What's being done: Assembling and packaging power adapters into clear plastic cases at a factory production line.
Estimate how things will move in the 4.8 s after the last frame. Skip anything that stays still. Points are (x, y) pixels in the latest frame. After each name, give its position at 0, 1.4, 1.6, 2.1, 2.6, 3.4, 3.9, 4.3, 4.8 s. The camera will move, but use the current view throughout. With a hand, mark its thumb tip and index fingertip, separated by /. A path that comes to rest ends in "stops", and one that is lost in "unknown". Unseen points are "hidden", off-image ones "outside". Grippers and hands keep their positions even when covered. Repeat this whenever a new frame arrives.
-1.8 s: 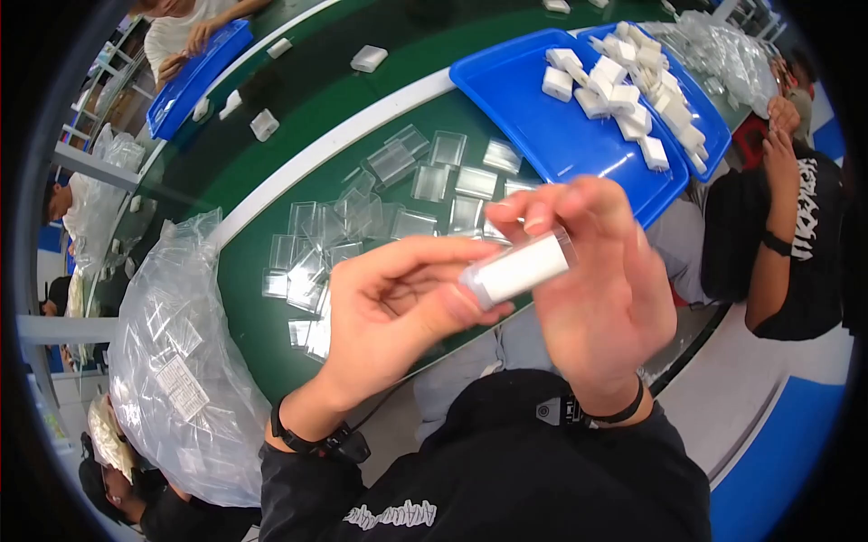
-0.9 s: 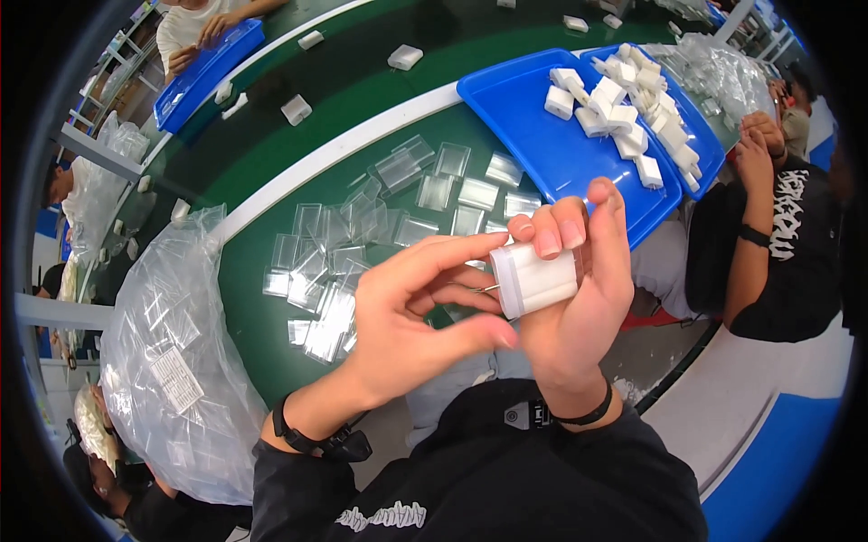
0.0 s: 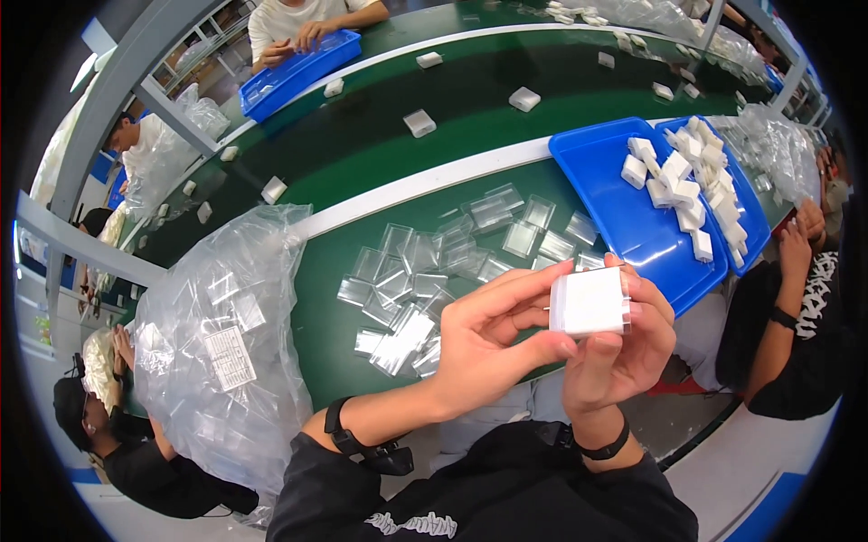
white power adapter in clear sleeve: (589, 302) (422, 127) stops
white power adapter: (525, 99) (595, 103) (640, 229) (617, 276) (590, 266) (594, 285) (577, 307) (575, 314) (589, 314)
clear plastic sleeve: hidden hidden hidden (412, 249) (443, 180) (536, 267) (527, 280) (545, 280) (548, 299)
left hand: (569, 346)/(564, 262) (601, 119)/(589, 71) (632, 268)/(651, 201) (405, 241)/(383, 232) (432, 184)/(434, 162) (533, 293)/(514, 230) (526, 306)/(519, 244) (523, 301)/(520, 255) (552, 342)/(539, 266)
right hand: (591, 348)/(629, 307) (664, 273)/(663, 256) (646, 250)/(632, 227) (616, 285)/(620, 259) (573, 287)/(594, 249) (573, 305)/(605, 268) (561, 322)/(584, 295) (567, 324)/(567, 295) (563, 331)/(597, 299)

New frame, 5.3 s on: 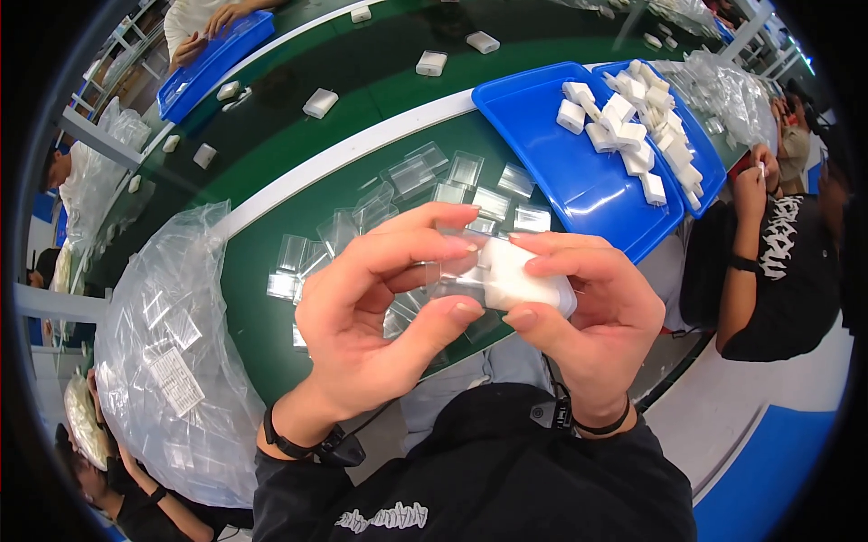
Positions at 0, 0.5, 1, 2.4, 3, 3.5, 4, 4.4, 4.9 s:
white power adapter: (526, 279) (554, 277) (550, 265) (529, 284) (507, 283) (552, 280) (547, 296) (507, 296) (518, 252)
clear plastic sleeve: (458, 268) (461, 257) (455, 247) (492, 268) (462, 280) (503, 272) (490, 277) (501, 293) (519, 260)
left hand: (474, 309)/(444, 234) (424, 271)/(427, 213) (441, 237)/(443, 213) (466, 281)/(454, 232) (459, 245)/(464, 242) (476, 309)/(467, 205) (468, 306)/(445, 200) (481, 304)/(479, 240) (485, 274)/(468, 205)
right hand: (511, 318)/(537, 259) (561, 305)/(564, 256) (535, 295)/(563, 226) (512, 302)/(541, 264) (513, 242)/(491, 275) (520, 305)/(554, 277) (549, 332)/(611, 296) (522, 325)/(564, 283) (507, 316)/(533, 224)

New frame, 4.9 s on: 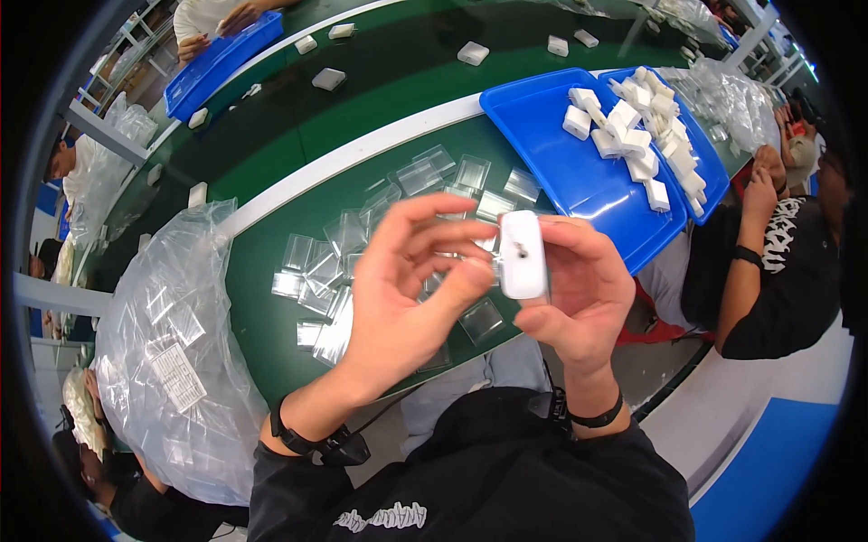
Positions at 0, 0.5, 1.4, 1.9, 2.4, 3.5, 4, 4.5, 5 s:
white power adapter: (522, 255) (542, 311) (554, 296) (538, 330) (541, 351) (555, 315) (552, 323) (540, 303) (539, 334)
clear plastic sleeve: (522, 263) (548, 312) (561, 295) (542, 330) (543, 351) (562, 315) (559, 323) (545, 302) (543, 333)
left hand: (489, 276)/(472, 208) (508, 322)/(508, 263) (531, 350)/(535, 257) (514, 354)/(516, 310) (521, 384)/(521, 331) (521, 360)/(531, 286) (520, 367)/(531, 295) (499, 345)/(511, 340) (505, 363)/(518, 367)
right hand: (510, 319)/(537, 227) (715, 316)/(637, 341) (640, 211)/(630, 271) (698, 367)/(620, 390) (688, 363)/(628, 394) (649, 238)/(633, 301) (650, 236)/(639, 307) (601, 204)/(605, 256) (590, 217)/(601, 277)

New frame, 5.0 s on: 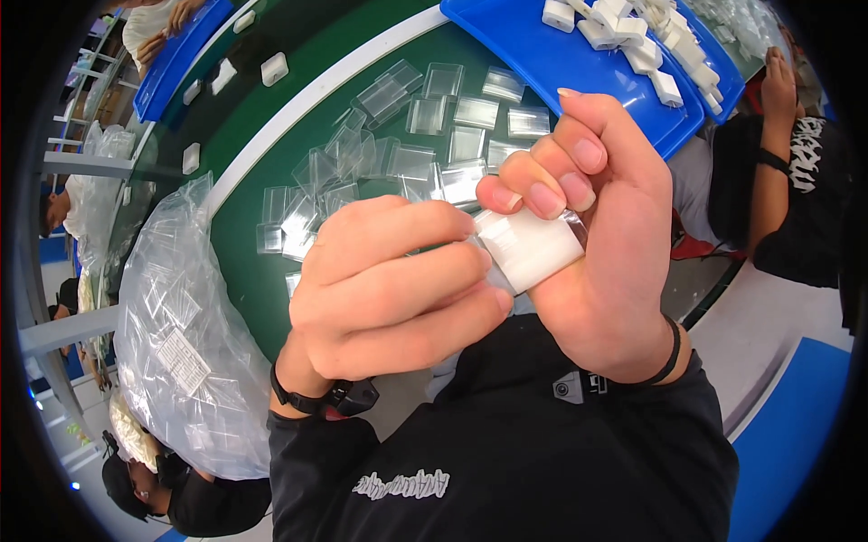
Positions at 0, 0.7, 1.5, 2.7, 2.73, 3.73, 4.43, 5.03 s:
white power adapter: (526, 247) (558, 362) (500, 330) (535, 292) (532, 282) (537, 246) (473, 296) (423, 255)
clear plastic sleeve: (532, 245) (570, 358) (509, 327) (548, 290) (544, 280) (544, 239) (481, 293) (433, 245)
left hand: (491, 289)/(504, 294) (496, 314)/(493, 224) (512, 309)/(495, 242) (506, 312)/(494, 208) (508, 312)/(497, 192) (510, 300)/(487, 219) (503, 330)/(481, 225) (462, 263)/(463, 208)
right hand: (572, 86)/(602, 162) (633, 106)/(666, 218) (616, 87)/(653, 197) (658, 77)/(678, 197) (670, 73)/(690, 193) (646, 64)/(611, 88) (668, 99)/(620, 141) (640, 140)/(560, 88)

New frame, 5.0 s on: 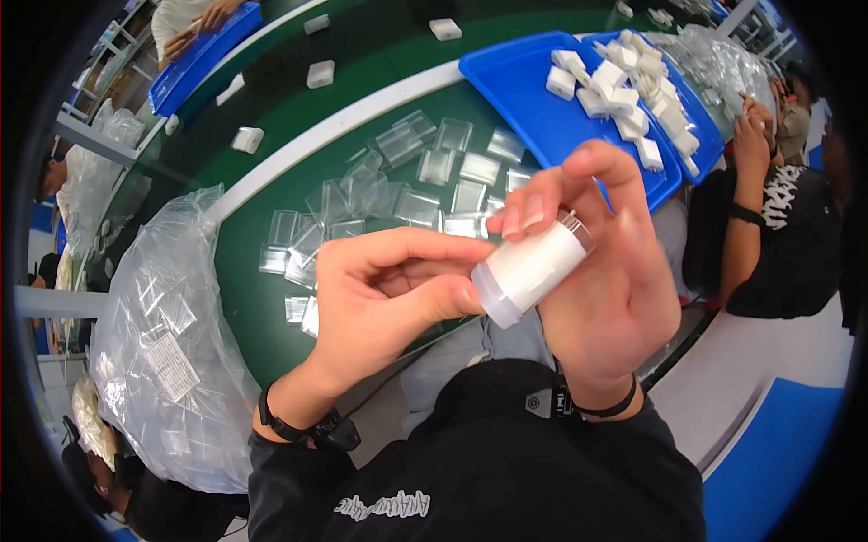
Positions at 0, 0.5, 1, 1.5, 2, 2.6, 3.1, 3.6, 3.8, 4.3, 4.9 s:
white power adapter: (530, 272) (546, 227) (510, 259) (349, 217) (306, 126) (254, 44) stops
clear plastic sleeve: (537, 267) (553, 222) (518, 256) (354, 215) (311, 120) (254, 44) stops
white power adapter: (320, 73) (320, 73) (320, 73) (320, 73) (320, 73) (320, 73) outside (544, 175) (549, 179) (516, 143) (482, 155)
clear plastic sleeve: hidden hidden hidden hidden hidden hidden hidden (283, 233) (292, 222) (406, 177) (425, 183)
left hand: (484, 296)/(484, 252) (480, 273)/(488, 238) (487, 301)/(472, 237) (502, 325)/(484, 194) (458, 229)/(438, 154) (388, 44)/(356, 34) (519, 98)/(487, 26) (285, 225)/(259, 220) (297, 226)/(272, 218) (409, 181)/(405, 136) (425, 204)/(404, 137)
right hand: (632, 210)/(579, 167) (625, 157)/(588, 123) (642, 155)/(549, 161) (603, 329)/(607, 226) (499, 203)/(505, 149) (513, 296)/(512, 291) (576, 170)/(576, 144) (548, 203)/(538, 182) (544, 211)/(539, 187) (518, 199)/(519, 162) (487, 220)/(528, 173)

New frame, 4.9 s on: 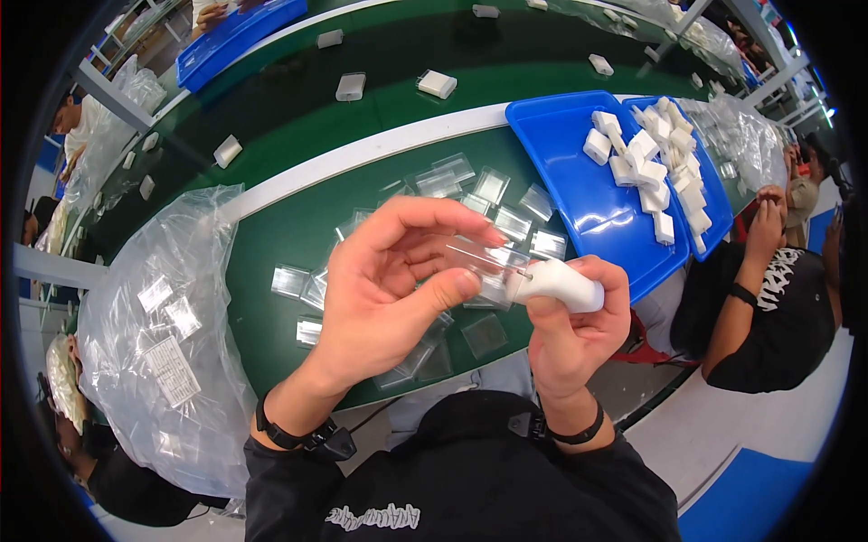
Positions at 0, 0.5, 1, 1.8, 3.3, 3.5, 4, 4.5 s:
white power adapter: (557, 286) (527, 301) (539, 299) (546, 312) (537, 313) (545, 290) (531, 328) (557, 345)
clear plastic sleeve: (483, 271) (487, 280) (496, 290) (506, 305) (525, 312) (540, 292) (542, 331) (558, 343)
left hand: (479, 290)/(470, 218) (477, 291)/(477, 229) (495, 313)/(475, 214) (504, 369)/(500, 246) (516, 372)/(496, 299) (513, 353)/(491, 274) (504, 383)/(520, 276) (509, 356)/(516, 287)
right hand: (526, 306)/(569, 267) (513, 310)/(527, 287) (525, 295)/(545, 265) (521, 352)/(558, 304) (513, 371)/(543, 257) (522, 344)/(553, 248) (523, 372)/(568, 255) (703, 355)/(644, 372)

